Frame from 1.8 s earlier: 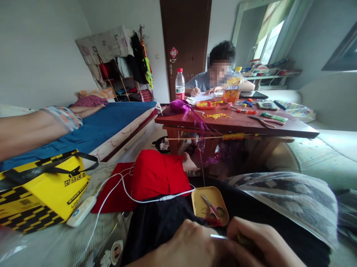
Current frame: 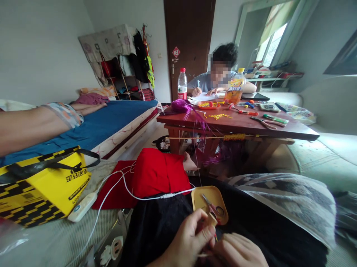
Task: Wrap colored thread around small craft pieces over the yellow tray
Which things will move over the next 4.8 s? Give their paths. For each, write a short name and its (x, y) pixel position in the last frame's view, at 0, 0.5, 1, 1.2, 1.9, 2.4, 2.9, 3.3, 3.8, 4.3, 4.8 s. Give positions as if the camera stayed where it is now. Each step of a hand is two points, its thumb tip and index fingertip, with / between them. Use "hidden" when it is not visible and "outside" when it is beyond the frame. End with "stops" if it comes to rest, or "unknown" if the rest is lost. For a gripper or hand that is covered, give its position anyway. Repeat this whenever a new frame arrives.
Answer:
wooden spool of red thread: (211, 227) outside outside outside (203, 195) (200, 194) (196, 191) stops
green-handled needle tool: hidden (209, 228) (208, 226) (209, 224) (254, 190) (225, 188) (213, 200) (204, 208) (204, 208) hidden hidden
small pink-handled scissors: (213, 208) (213, 208) (213, 208) (213, 208) (213, 208) (213, 208) (213, 208) (209, 201) (221, 195) (218, 209) (218, 208)
small yellow cord piece: hidden (220, 258) (220, 259) (220, 254) hidden hidden (190, 174) (196, 179) (194, 188) (203, 197) (203, 197)
left hand: (217, 225)/(212, 230) outside outside outside (203, 200)/(206, 196) (222, 207)/(223, 205) (181, 175)/(180, 174) (184, 173)/(182, 173) (194, 187)/(192, 194) (204, 194)/(201, 201) (206, 197)/(203, 201)

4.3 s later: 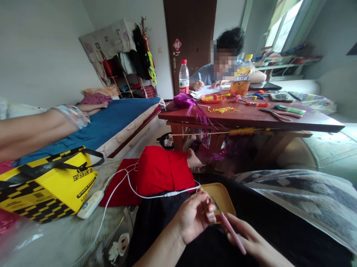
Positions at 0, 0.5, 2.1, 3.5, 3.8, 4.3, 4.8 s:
small pink-handled scissors: (224, 219) (224, 216) (227, 208) (212, 198) stops
red lighter: hidden hidden hidden (226, 199) (225, 200) (224, 206) (218, 209)
small yellow cord piece: (208, 197) (208, 196) hidden (210, 200) (212, 206) stops
right hand: (227, 231)/(219, 217) (223, 226)/(216, 216) (222, 204)/(227, 225) (217, 206)/(215, 204) (212, 209)/(214, 208) (224, 197)/(218, 218) (219, 199)/(218, 217)

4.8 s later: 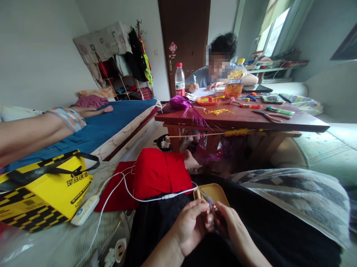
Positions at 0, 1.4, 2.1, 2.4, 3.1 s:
left hand: (211, 204)/(208, 212) (211, 204)/(208, 212) (211, 204)/(209, 211) (210, 204)/(207, 212) (204, 200)/(203, 209)
right hand: (216, 200)/(215, 218) (217, 201)/(215, 220) (217, 201)/(216, 218) (221, 196)/(219, 215) (216, 203)/(207, 207)

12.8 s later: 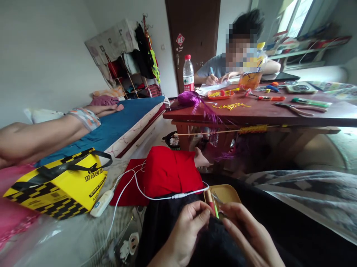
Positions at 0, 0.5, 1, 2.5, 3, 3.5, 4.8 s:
green-handled needle tool: (215, 208) (215, 208) (215, 208) (215, 208) (215, 208) (215, 208) (216, 199)
left hand: (214, 210)/(213, 216) (211, 209)/(210, 216) (212, 208)/(210, 220) (213, 211)/(213, 222) (213, 212)/(213, 223) (213, 211)/(213, 224) (204, 201)/(202, 214)
right hand: (224, 221)/(220, 213) (225, 223)/(218, 221) (224, 223)/(218, 228) (221, 225)/(218, 233) (219, 223)/(217, 231) (219, 223)/(217, 234) (213, 208)/(216, 205)

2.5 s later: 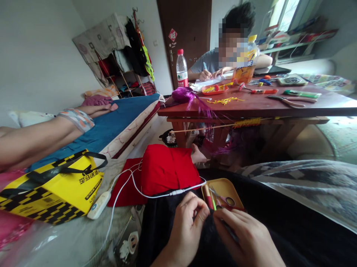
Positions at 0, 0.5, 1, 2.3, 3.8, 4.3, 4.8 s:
green-handled needle tool: (213, 202) (213, 202) (213, 202) (213, 193) hidden hidden hidden
left hand: (209, 205)/(210, 216) (210, 207)/(210, 218) (210, 205)/(209, 218) (200, 196)/(199, 210) (202, 200)/(201, 213) stops
right hand: (217, 218)/(215, 227) (215, 217)/(214, 225) (215, 217)/(214, 228) (211, 203)/(213, 200) unknown

